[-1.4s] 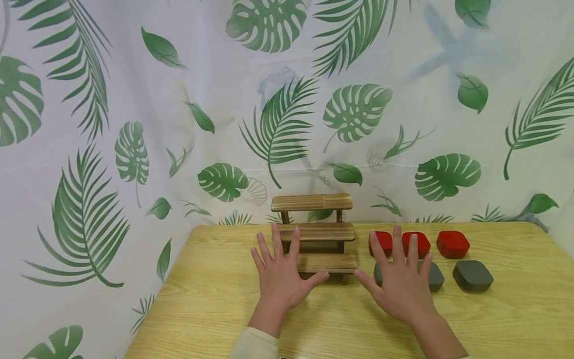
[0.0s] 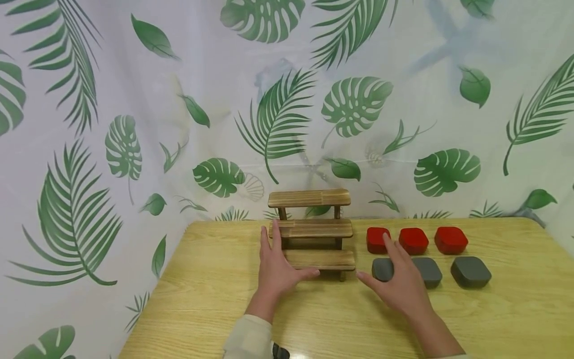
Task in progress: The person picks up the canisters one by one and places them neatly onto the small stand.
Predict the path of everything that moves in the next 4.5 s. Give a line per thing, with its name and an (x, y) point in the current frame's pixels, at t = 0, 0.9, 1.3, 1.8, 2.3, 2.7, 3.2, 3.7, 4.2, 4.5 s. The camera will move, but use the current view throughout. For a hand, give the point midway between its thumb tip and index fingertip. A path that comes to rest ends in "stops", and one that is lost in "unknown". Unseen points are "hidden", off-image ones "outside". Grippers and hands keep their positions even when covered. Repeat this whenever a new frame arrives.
gray rounded square canister: (383, 270) (383, 270) (382, 270) (382, 271) (381, 271) (381, 270) (380, 270) (377, 263) (375, 257) (373, 253)
right hand: (373, 246) (374, 260) (375, 262) (375, 263) (375, 263) (375, 262) (373, 260) (371, 254) (369, 247) (368, 244)

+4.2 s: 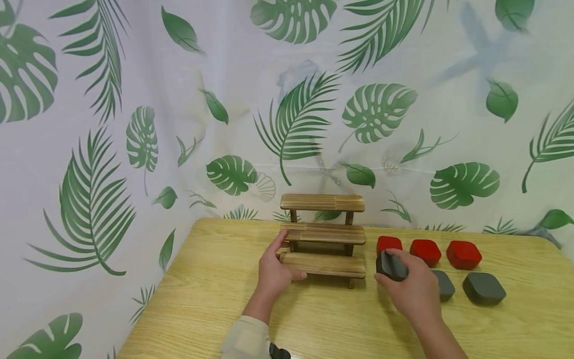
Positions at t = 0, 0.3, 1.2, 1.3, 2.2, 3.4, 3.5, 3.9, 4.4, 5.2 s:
gray rounded square canister: (392, 266) (391, 262) (386, 254) (385, 254) (368, 240) (355, 230) (354, 229) (351, 226) (344, 222) (331, 216)
right hand: (382, 256) (381, 252) (376, 244) (375, 243) (361, 230) (347, 223) (347, 222) (344, 219) (337, 215) (326, 210)

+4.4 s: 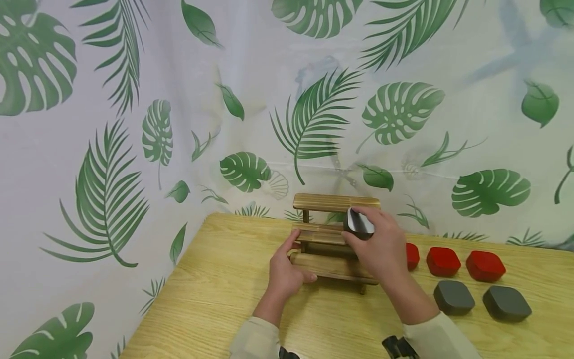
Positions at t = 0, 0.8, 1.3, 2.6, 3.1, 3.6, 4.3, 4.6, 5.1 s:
gray rounded square canister: (360, 225) (346, 219) (340, 215) (330, 207) (329, 202) (326, 199) (321, 197) (319, 196) (318, 193)
right hand: (352, 218) (341, 212) (335, 210) (326, 200) (324, 197) (323, 195) (317, 193) stops

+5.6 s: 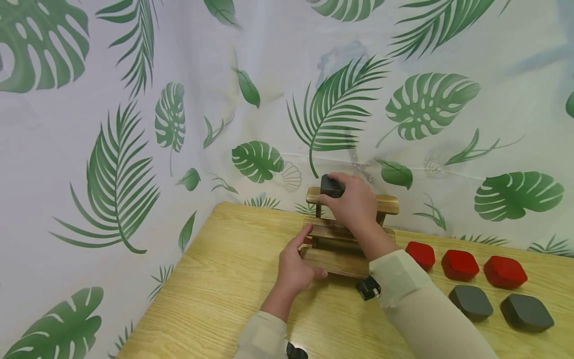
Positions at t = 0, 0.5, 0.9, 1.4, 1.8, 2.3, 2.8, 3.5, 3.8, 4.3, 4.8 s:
right hand: (330, 185) (330, 184) (334, 185) (342, 187) (349, 187) (360, 188) (369, 190) (379, 191) (382, 194) (389, 197) (395, 202)

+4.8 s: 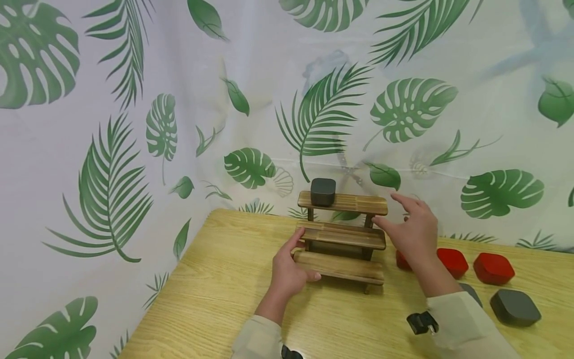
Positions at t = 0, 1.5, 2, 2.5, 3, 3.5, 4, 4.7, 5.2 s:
right hand: (384, 203) (397, 217) (399, 226) (398, 232) (399, 236) (398, 242) (399, 247) (398, 246) (400, 241)

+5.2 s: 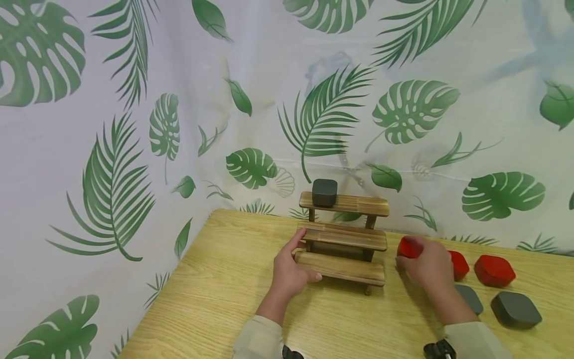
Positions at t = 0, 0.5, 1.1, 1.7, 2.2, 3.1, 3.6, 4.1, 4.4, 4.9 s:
red rounded square canister: (411, 250) (413, 242) (413, 235) (414, 226) (412, 220) (409, 213) (404, 209) (399, 206) (394, 204) (385, 203)
right hand: (401, 242) (402, 234) (402, 227) (404, 217) (404, 210) (402, 202) (397, 199) (393, 197) (388, 196) (378, 194)

